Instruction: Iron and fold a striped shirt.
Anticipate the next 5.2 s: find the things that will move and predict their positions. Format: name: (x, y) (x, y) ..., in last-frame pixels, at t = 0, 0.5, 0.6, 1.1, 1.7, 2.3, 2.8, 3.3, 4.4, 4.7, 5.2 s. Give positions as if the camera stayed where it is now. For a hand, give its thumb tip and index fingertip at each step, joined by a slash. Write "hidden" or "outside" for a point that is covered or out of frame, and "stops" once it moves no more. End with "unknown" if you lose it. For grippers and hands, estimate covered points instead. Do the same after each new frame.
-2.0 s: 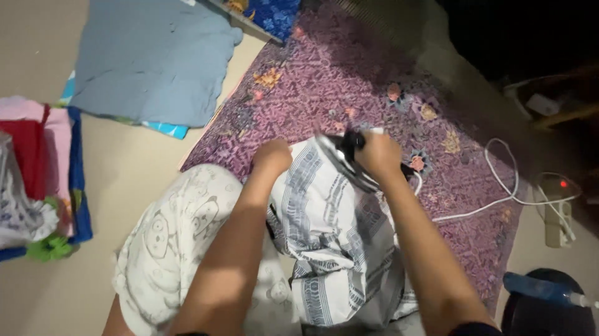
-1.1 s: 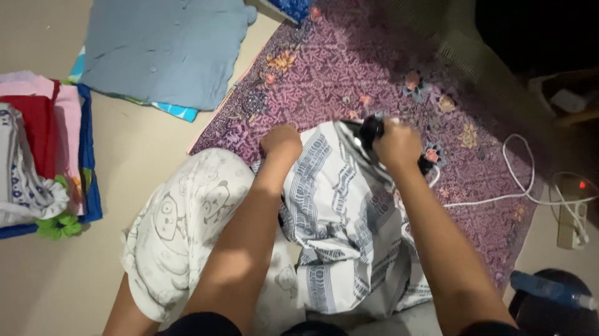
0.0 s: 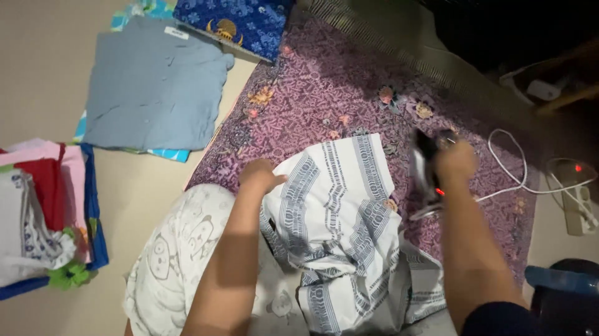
white and blue striped shirt: (342, 233) (332, 242) (338, 258) (345, 259) outside (370, 185) (363, 183) (366, 184) (385, 245) (424, 173) (514, 141)
black clothes iron: (432, 170) (472, 198) (472, 198) (472, 198) (472, 198) hidden hidden (508, 201) (519, 209) stops
left hand: (286, 179)/(269, 171) (299, 157)/(297, 162) (294, 158)/(293, 163) (383, 140)/(363, 147) outside (227, 187)/(236, 180) (219, 189)/(228, 179) (226, 178)/(218, 175) (209, 206)/(209, 183) (294, 19)/(294, 21) (282, 58)/(271, 32)
right hand: (445, 149)/(453, 145) (374, 239)/(378, 230) (401, 272)/(406, 263) (396, 248)/(409, 230) outside (506, 251)/(509, 243) (476, 194)/(478, 188) (506, 203)/(524, 204) outside (575, 227)/(579, 212) outside

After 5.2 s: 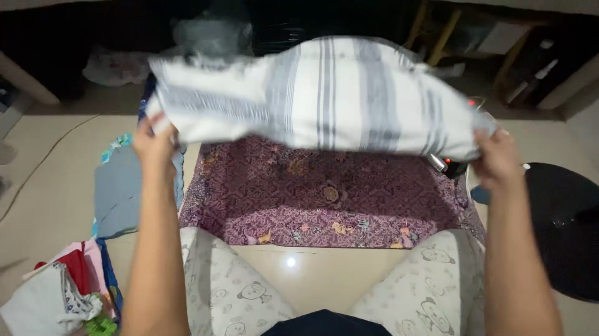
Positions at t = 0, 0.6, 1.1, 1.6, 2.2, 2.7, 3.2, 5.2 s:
white and blue striped shirt: (323, 98) (316, 165) (324, 173) (330, 180) (330, 171) (332, 173) (323, 193) (311, 187)
left hand: (175, 121)/(166, 112) (228, 221)/(217, 211) (212, 190)/(204, 200) (212, 195)/(199, 195) (208, 195)/(189, 191) (206, 195)/(190, 193) (209, 207)/(192, 201) (285, 274)/(278, 248)
right hand: (477, 127)/(476, 122) (424, 203)/(431, 207) (434, 220)/(440, 213) (275, 152)/(275, 143) (225, 123)/(217, 120) (218, 127)/(221, 128) (363, 110)/(362, 102) (477, 184)/(501, 188)

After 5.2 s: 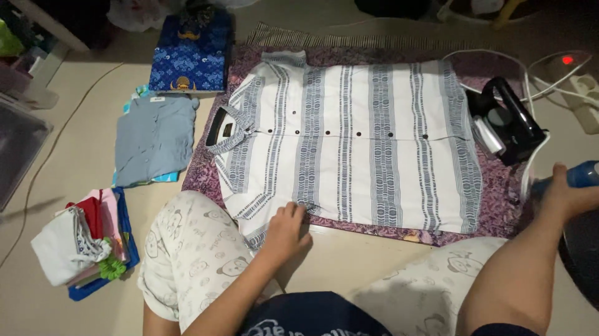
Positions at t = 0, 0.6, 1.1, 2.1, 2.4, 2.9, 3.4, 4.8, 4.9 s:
white and blue striped shirt: (346, 147) (337, 137) stops
black clothes iron: (503, 121) (503, 121) (503, 121) (503, 121) (503, 121) (503, 121) (503, 121) (372, 167) (337, 192)
blue spray bottle: (573, 179) (478, 199) (463, 213) (407, 120) (326, 114) (362, 166) (481, 205) (567, 168) (567, 168)
left hand: (306, 236)/(302, 210) (306, 222)/(313, 210) (304, 210)/(302, 197) (231, 190)/(222, 185) (233, 186)/(218, 183) (225, 183)/(215, 184) (230, 192)/(212, 189) (233, 191)/(209, 174) (231, 191)/(208, 174)
right hand: (556, 164)/(591, 173) (512, 182)/(497, 181) (460, 179)/(448, 206) (403, 74)/(405, 97) (311, 76)/(319, 98) (346, 141)/(357, 161) (476, 170)/(487, 178) (370, 159)/(376, 149) (350, 180)/(347, 170)

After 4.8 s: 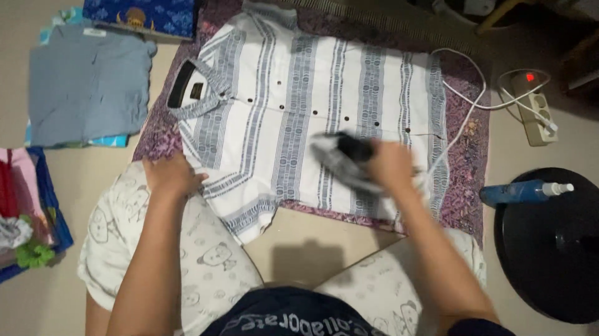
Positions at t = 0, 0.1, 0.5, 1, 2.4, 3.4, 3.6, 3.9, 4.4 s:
black clothes iron: (358, 163) (319, 185) (422, 179) (318, 152) (227, 121) (311, 131) (272, 132) (263, 130) (261, 125)
left hand: (205, 177)/(174, 155) (202, 177)/(172, 154) (188, 175)/(168, 155) (232, 181)/(206, 142) (221, 178)/(177, 158) (222, 132)/(207, 110) (223, 134)/(207, 108) (220, 135)/(206, 111) (215, 136)/(204, 108)
right hand: (361, 157)/(366, 146) (337, 175)/(334, 164) (424, 172)/(432, 162) (327, 149)/(332, 145) (228, 113)/(222, 108) (303, 125)/(312, 121) (265, 123)/(276, 118) (255, 118)/(267, 115) (257, 115)/(272, 116)

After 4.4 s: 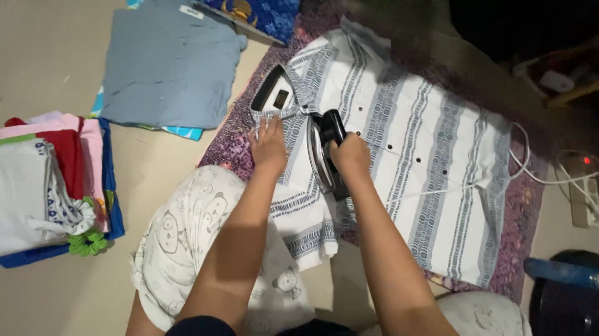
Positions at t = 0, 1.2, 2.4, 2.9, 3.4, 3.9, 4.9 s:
black clothes iron: (330, 154) (402, 205) (464, 223) (494, 251) (477, 266) (449, 262) (429, 253)
right hand: (334, 146)/(347, 150) (409, 191)/(419, 198) (476, 214)/(487, 222) (513, 246)/(521, 251) (484, 267)/(492, 256) (460, 269)/(459, 258) (436, 260)/(441, 243)

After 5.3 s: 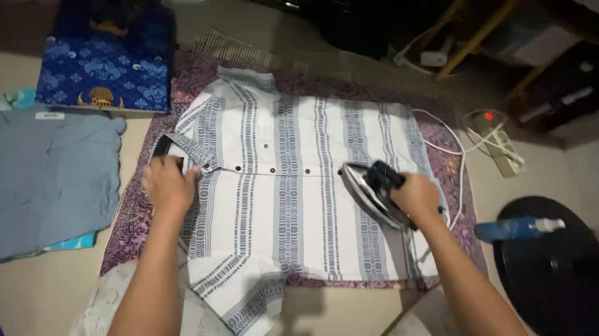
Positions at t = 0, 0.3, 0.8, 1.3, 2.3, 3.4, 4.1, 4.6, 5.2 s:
black clothes iron: (382, 195) (344, 143) (325, 120) (246, 113) (366, 117) (399, 142) (433, 125) (413, 145) (419, 141)
left hand: (198, 172)/(174, 161) (176, 146)/(154, 126) (166, 142)/(159, 136) (158, 141)/(161, 133) (193, 148)/(183, 136) (228, 154)/(218, 132) stops
right hand: (394, 189)/(395, 178) (352, 140)/(351, 129) (326, 116)/(325, 105) (248, 105)/(248, 95) (362, 112)/(373, 108) (406, 139)/(415, 131) (433, 117)/(442, 111) (430, 141)/(428, 124) (443, 184)/(440, 178)

